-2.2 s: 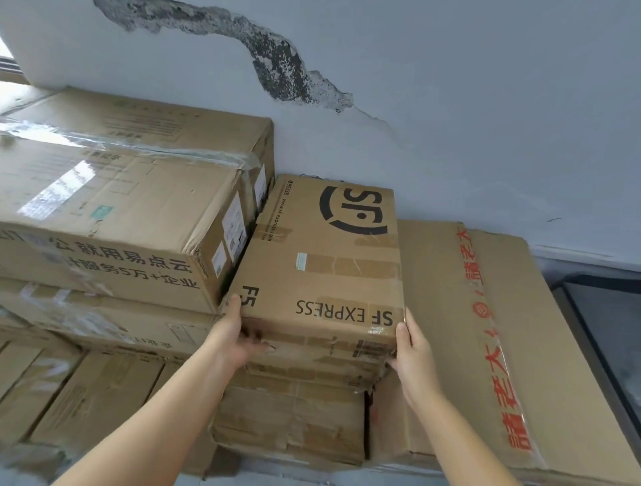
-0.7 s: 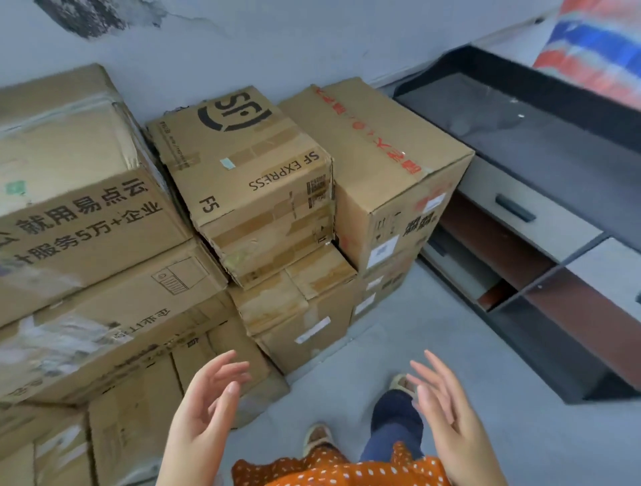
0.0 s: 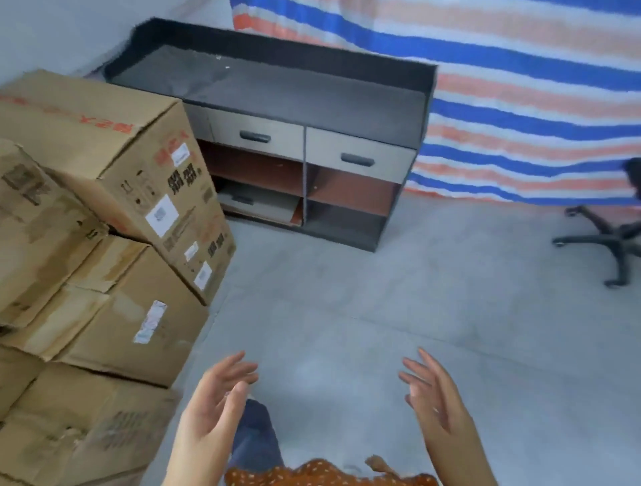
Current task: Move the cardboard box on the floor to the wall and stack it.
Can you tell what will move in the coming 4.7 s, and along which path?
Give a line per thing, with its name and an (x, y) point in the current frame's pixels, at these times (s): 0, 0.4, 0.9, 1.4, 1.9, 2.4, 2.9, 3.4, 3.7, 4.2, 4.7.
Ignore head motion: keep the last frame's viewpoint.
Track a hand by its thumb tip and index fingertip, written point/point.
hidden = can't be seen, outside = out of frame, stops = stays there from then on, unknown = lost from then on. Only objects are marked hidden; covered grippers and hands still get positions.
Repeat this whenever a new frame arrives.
left hand: (254, 373)/(256, 359) (437, 433)/(458, 417) outside outside unknown
right hand: (411, 383)/(418, 354) outside outside outside unknown

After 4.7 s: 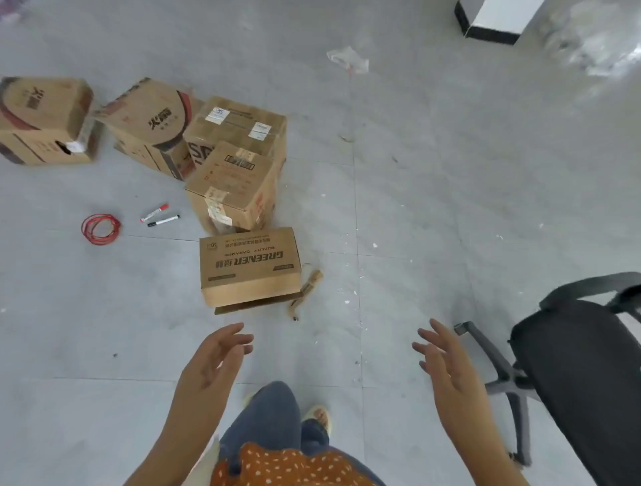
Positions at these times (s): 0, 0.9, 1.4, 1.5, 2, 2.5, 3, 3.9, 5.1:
GREENER cardboard box: (250, 269) (250, 269) (250, 269) (244, 265) (252, 264) (215, 264) (58, 445) hidden hidden
left hand: (243, 339)/(246, 324) (264, 241)/(264, 241) (283, 263)/(281, 276) (279, 270)/(278, 284) (273, 275)/(270, 278) (249, 272)/(238, 291) (216, 466)/outside unknown
right hand: (428, 341)/(425, 317) (309, 169)/(300, 168) (277, 219)/(273, 219) (273, 228)/(271, 224) (271, 235)/(266, 237) (237, 208)/(223, 208) (136, 269)/(88, 280) unknown

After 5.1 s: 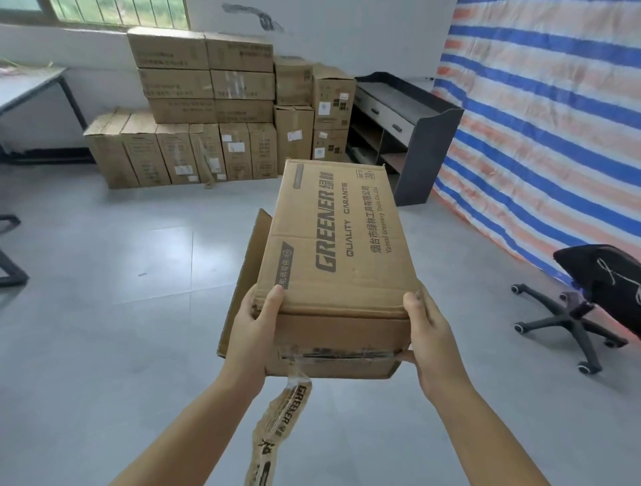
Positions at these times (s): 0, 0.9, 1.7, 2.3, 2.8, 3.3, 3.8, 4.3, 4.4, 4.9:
GREENER cardboard box: (333, 261) (337, 149) (341, 107) (327, 52) (316, 25) (294, 38) (285, 40) stops
left hand: (276, 285)/(277, 279) (314, 138)/(316, 139) (329, 99)/(328, 102) (316, 49)/(315, 49) (309, 23)/(304, 26) (287, 30)/(282, 35) (275, 29)/(271, 30) (278, 31)/(276, 26) (281, 33)/(279, 27) (289, 67)/(288, 65)
right hand: (407, 291)/(397, 274) (370, 146)/(369, 145) (364, 100)/(362, 100) (346, 54)/(344, 47) (333, 27)/(333, 27) (309, 31)/(310, 32) (299, 30)/(300, 34) (305, 33)/(306, 36) (308, 39)/(307, 41) (314, 62)/(315, 68)

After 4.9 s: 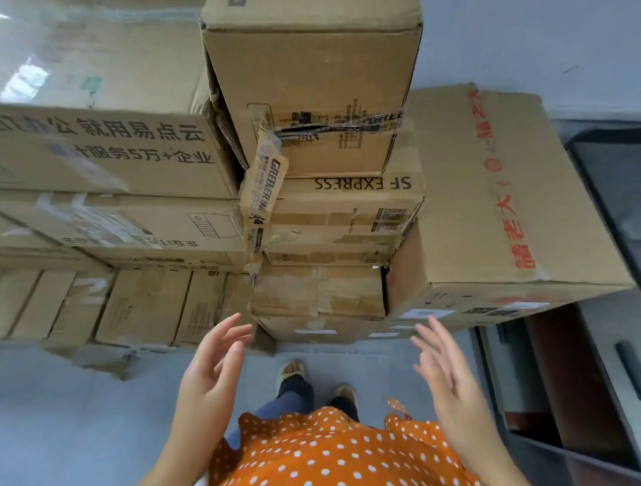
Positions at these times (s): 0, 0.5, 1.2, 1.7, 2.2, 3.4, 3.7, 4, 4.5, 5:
left hand: (249, 337)/(251, 315) (284, 323)/(299, 295) (221, 418)/(256, 399) outside unknown
right hand: (427, 353)/(427, 311) (445, 425)/(457, 382) outside unknown

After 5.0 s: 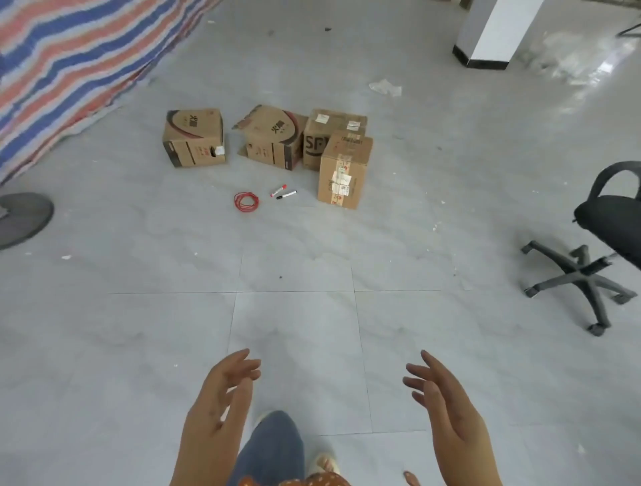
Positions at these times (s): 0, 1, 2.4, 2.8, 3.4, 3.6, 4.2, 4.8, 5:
cardboard box with red-printed tape: (345, 170) (345, 170) (345, 170) (341, 170) (334, 152) (320, 131) (310, 72) (341, 133) (370, 170)
left hand: (254, 383)/(259, 353) (327, 85)/(327, 84) (340, 114)/(335, 120) (336, 135)/(328, 143) (318, 117)/(317, 121) (305, 102)/(306, 103) (335, 54)/(331, 55) (411, 96)/(407, 100) (457, 120)/(452, 130)
right hand: (423, 373)/(415, 352) (406, 94)/(403, 101) (383, 121)/(382, 125) (368, 143)/(366, 146) (352, 122)/(352, 132) (339, 105)/(338, 105) (340, 37)/(331, 35) (356, 72)/(344, 71) (375, 93)/(367, 93)

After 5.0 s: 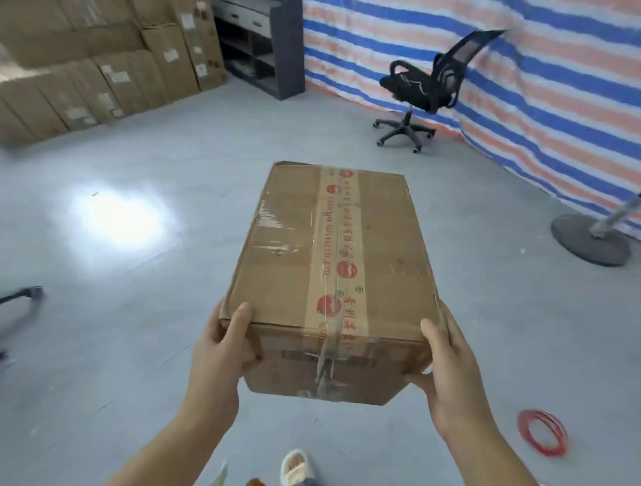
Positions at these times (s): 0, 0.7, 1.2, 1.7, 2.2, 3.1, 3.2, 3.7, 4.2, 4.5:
cardboard box with red-printed tape: (333, 281) (163, 211) (115, 164) (56, 119) (14, 106) outside outside outside outside outside
left hand: (244, 300)/(246, 290) (72, 217)/(80, 219) (39, 158)/(43, 156) outside outside outside outside outside outside outside
right hand: (422, 317)/(419, 286) (208, 176)/(196, 164) (147, 121)/(133, 113) (75, 79)/(69, 74) (26, 64)/(23, 62) outside outside outside outside outside

